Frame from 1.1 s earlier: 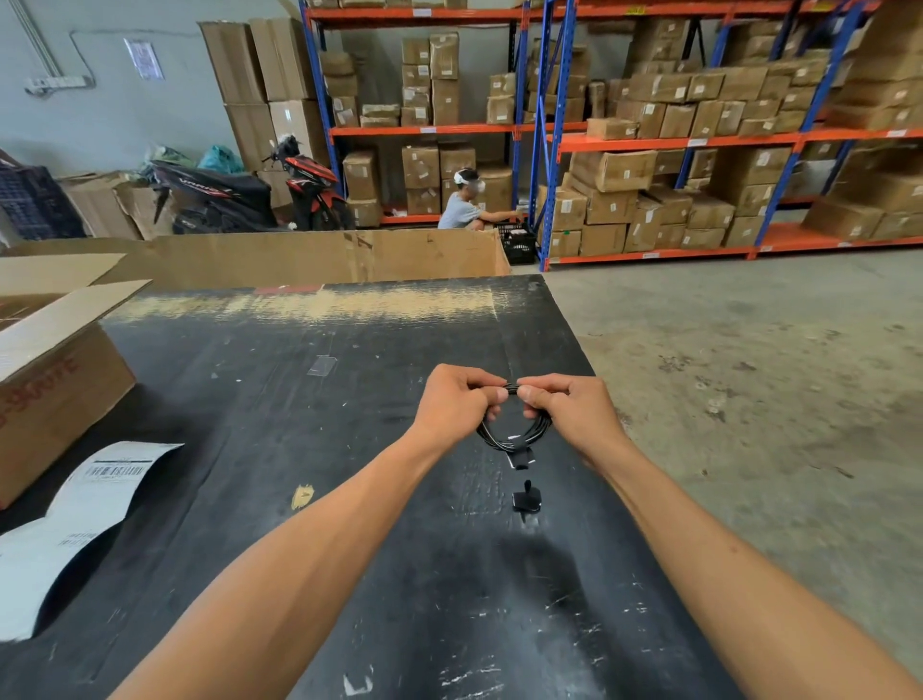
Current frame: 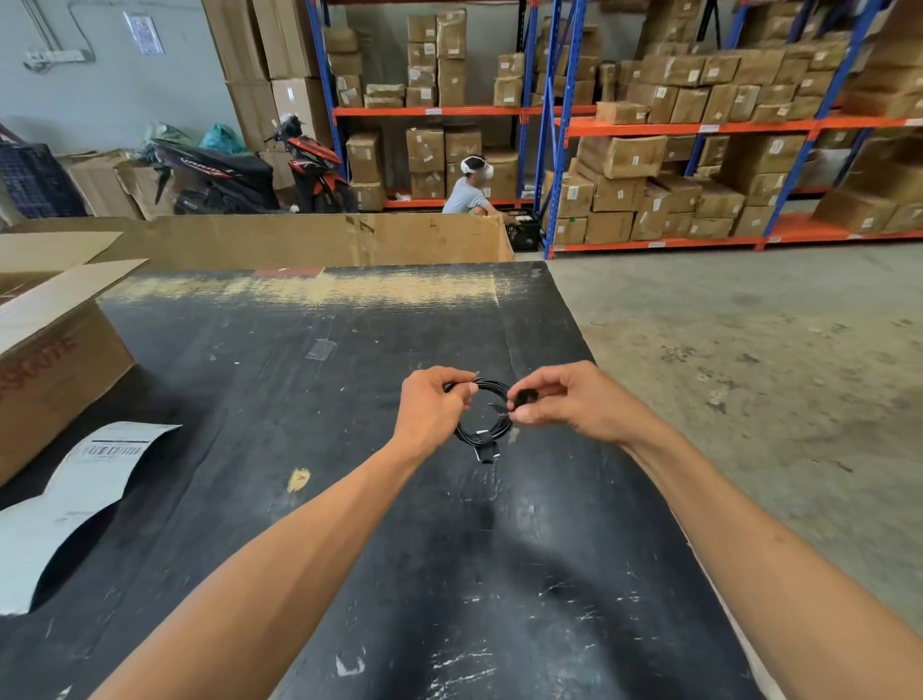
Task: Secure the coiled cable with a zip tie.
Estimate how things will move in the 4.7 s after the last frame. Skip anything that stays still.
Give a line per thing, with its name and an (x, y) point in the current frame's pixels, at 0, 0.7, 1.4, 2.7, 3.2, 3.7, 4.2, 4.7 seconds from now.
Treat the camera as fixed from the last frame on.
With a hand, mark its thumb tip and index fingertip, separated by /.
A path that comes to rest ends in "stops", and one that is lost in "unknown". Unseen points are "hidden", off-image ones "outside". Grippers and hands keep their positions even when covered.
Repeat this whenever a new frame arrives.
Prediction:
coiled black cable: (480, 411) (510, 402) (509, 402) (502, 422) (497, 412) (497, 401) (505, 408) (556, 452)
black cable tie clip: (524, 397) (505, 356) (509, 354) (513, 375) (522, 377) (527, 364) (529, 366) (556, 413)
left hand: (468, 386)/(473, 381) (498, 368)/(502, 363) (503, 377)/(501, 367) (504, 389)/(505, 383) (490, 383)/(501, 370) (480, 387)/(486, 368) (479, 393)/(488, 378) (532, 448)/(526, 442)
right hand: (522, 419)/(512, 403) (525, 379)/(517, 376) (539, 379)/(518, 367) (531, 383)/(518, 380) (526, 383)/(516, 381) (524, 374)/(517, 369) (519, 367)/(518, 372) (576, 444)/(580, 448)

